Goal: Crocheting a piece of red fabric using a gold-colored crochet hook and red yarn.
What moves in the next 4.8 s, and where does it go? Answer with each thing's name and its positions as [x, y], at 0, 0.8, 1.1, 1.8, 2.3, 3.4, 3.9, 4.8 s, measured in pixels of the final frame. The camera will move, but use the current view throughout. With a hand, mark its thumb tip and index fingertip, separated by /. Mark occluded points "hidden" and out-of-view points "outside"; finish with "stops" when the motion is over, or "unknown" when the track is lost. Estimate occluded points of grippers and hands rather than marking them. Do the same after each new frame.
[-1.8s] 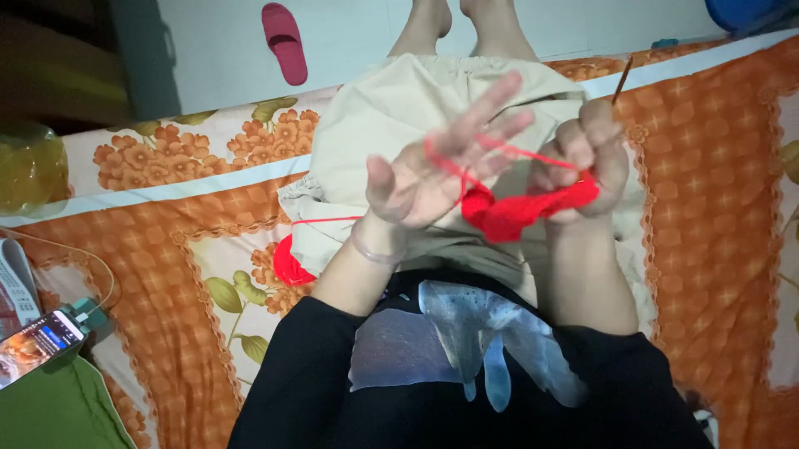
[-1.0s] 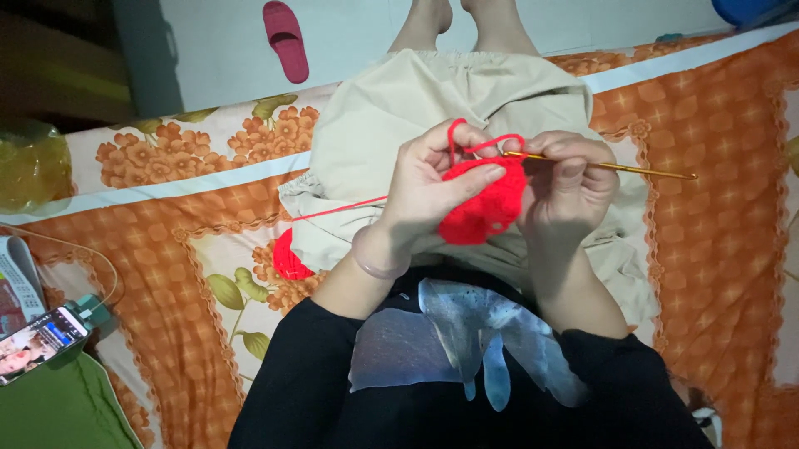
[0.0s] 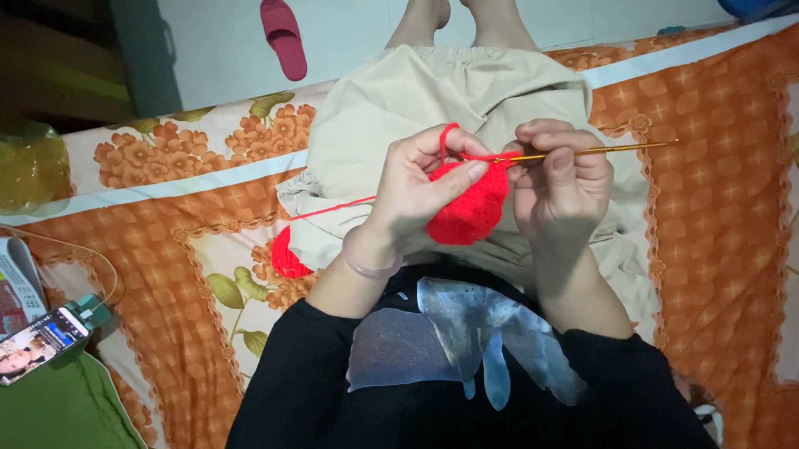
gold crochet hook: [584, 151] [579, 158] [572, 150] [561, 158] [558, 173] [543, 148] [547, 153] [571, 149]
left hand: [488, 165]/[484, 149] [480, 157]/[483, 153] [475, 155]/[479, 156] [480, 162]/[452, 173] [470, 150]/[448, 156] [471, 144]/[448, 161] [478, 153]/[455, 167] [445, 206]/[469, 179]
right hand: [565, 146]/[543, 148] [555, 152]/[529, 151] [555, 152]/[527, 150] [531, 164]/[514, 160] [513, 165]/[504, 153] [524, 149]/[514, 144] [527, 154]/[517, 151] [556, 161]/[545, 162]

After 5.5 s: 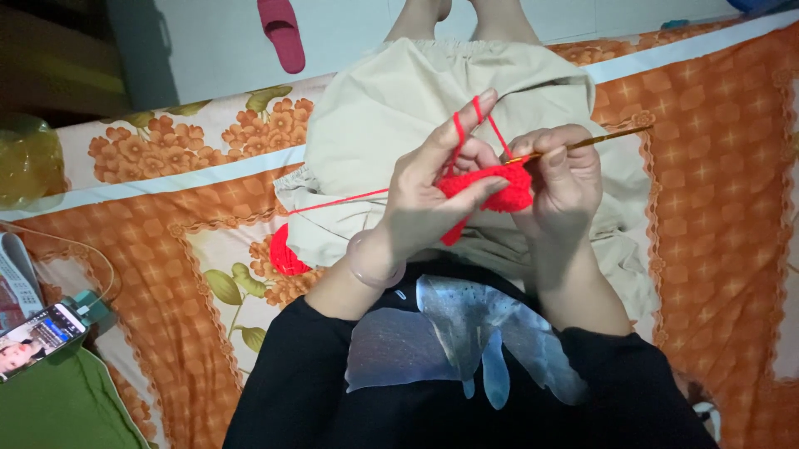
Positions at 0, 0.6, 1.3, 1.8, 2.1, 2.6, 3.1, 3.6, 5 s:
gold crochet hook: [577, 145] [598, 142] [611, 152] [592, 197] [587, 200] [535, 213] [527, 195] [535, 182] [558, 127]
red crocheted fabric piece: [487, 191] [477, 199] [476, 199] [480, 180] [485, 183] [477, 191] [467, 190] [469, 189] [454, 195]
left hand: [505, 181]/[482, 95] [493, 172]/[485, 94] [491, 168]/[488, 95] [486, 148]/[492, 96] [493, 150]/[476, 90] [488, 146]/[431, 79] [477, 149]/[428, 77] [478, 146]/[449, 80] [476, 169]/[471, 103]
right hand: [558, 147]/[544, 151] [555, 148]/[542, 149] [548, 157]/[539, 161] [508, 162]/[510, 160] [516, 155]/[518, 154] [492, 155]/[494, 152] [484, 157]/[492, 149] [493, 157]/[501, 141] [508, 141]/[504, 132]

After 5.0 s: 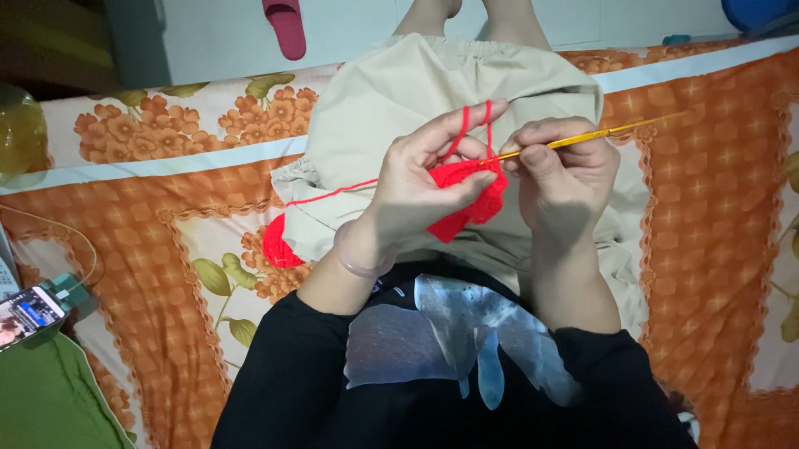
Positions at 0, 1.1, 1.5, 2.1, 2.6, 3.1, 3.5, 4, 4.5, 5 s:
gold crochet hook: [582, 137] [589, 159] [602, 165] [634, 158] [595, 172] [573, 138] [580, 163] [612, 172] [617, 174] [578, 148]
red crocheted fabric piece: [471, 200] [487, 195] [506, 181] [506, 176] [526, 173] [511, 179] [489, 190] [479, 202] [467, 205] [484, 191]
left hand: [496, 175]/[496, 106] [504, 170]/[502, 107] [512, 168]/[511, 124] [487, 205]/[478, 197] [522, 162]/[525, 140] [511, 154]/[493, 95] [506, 159]/[476, 85] [501, 177]/[492, 100] [493, 185]/[509, 110] [506, 166]/[509, 102]
right hand: [529, 148]/[524, 138] [550, 154]/[544, 150] [564, 146]/[560, 141] [585, 141]/[579, 139] [551, 143]/[559, 131] [567, 133]/[556, 118] [542, 153]/[537, 142] [569, 161]/[553, 156] [578, 171]/[554, 166] [559, 149]/[540, 153]

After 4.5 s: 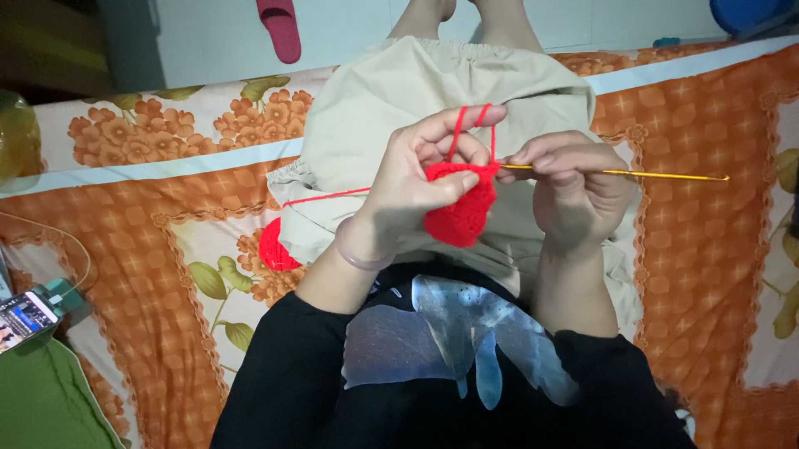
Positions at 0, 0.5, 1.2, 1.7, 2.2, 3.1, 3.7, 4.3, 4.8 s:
gold crochet hook: [608, 172] [571, 147] [588, 156] [575, 150] [589, 151] [603, 131] [597, 153] [600, 148] [616, 168]
red crocheted fabric piece: [462, 203] [479, 190] [482, 191] [487, 187] [496, 186] [501, 186] [498, 183] [479, 197] [475, 190]
left hand: [487, 184]/[501, 110] [500, 165]/[502, 102] [501, 166]/[509, 103] [509, 169]/[514, 105] [517, 174]/[519, 123] [450, 155]/[458, 114] [515, 182]/[454, 70] [486, 162]/[459, 73] [483, 157]/[463, 74]
right hand: [570, 169]/[546, 165] [551, 149]/[533, 153] [561, 149]/[535, 148] [553, 147]/[529, 144] [565, 143]/[542, 144] [601, 131]/[577, 135] [582, 148]/[559, 147] [572, 149]/[548, 148] [558, 159]/[539, 155]

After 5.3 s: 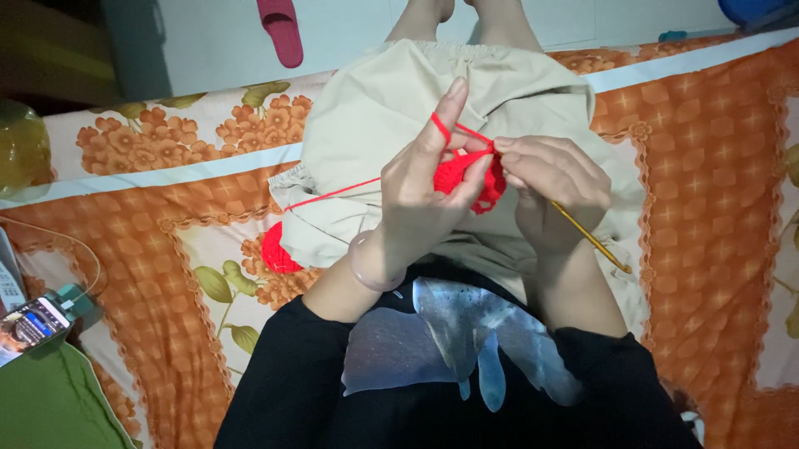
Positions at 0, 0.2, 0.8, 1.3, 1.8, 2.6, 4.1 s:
gold crochet hook: [562, 211] [555, 213] [549, 168] [570, 178] [571, 209] [572, 162] [584, 167]
red crocheted fabric piece: [473, 181] [474, 186] [477, 193] [453, 194] [449, 186] [481, 186] [452, 198]
left hand: [481, 148]/[457, 100] [488, 154]/[421, 81] [480, 152]/[431, 71] [463, 158]/[420, 63] [454, 160]/[431, 76] [493, 168]/[469, 92] [475, 168]/[462, 86]
right hand: [514, 175]/[502, 159] [520, 179]/[507, 159] [531, 164]/[518, 149] [539, 170]/[521, 160] [524, 183]/[509, 175] [544, 153]/[528, 152] [540, 160]/[519, 153]

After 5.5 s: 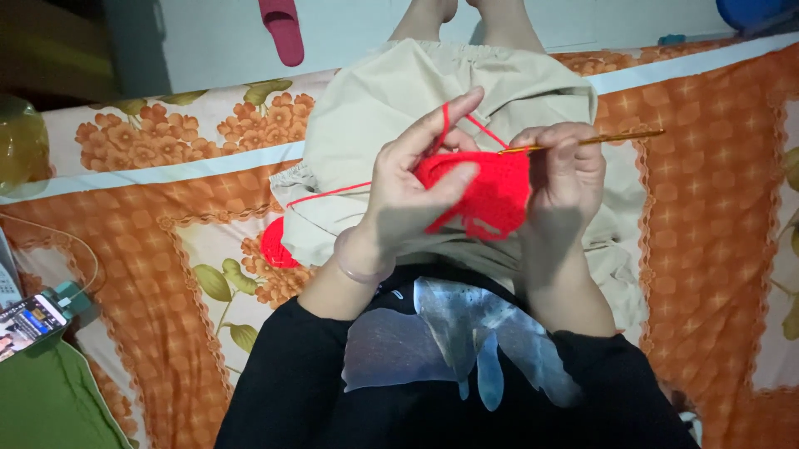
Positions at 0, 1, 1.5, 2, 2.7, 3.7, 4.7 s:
gold crochet hook: [582, 141] [609, 134] [622, 152] [566, 208] [542, 159] [562, 127] [543, 151]
red crocheted fabric piece: [482, 192] [474, 184] [475, 181] [467, 170] [468, 184] [453, 175] [464, 183]
left hand: [479, 164]/[476, 96] [478, 168]/[477, 91] [478, 171]/[478, 91] [482, 151]/[472, 91] [475, 149]/[442, 78] [469, 160]/[471, 101] [468, 167]/[477, 112]
right hand: [575, 139]/[549, 145] [565, 138]/[547, 146] [552, 155]/[535, 153] [520, 174]/[505, 157] [529, 151]/[512, 138] [541, 129]/[521, 140] [496, 152]/[481, 146]

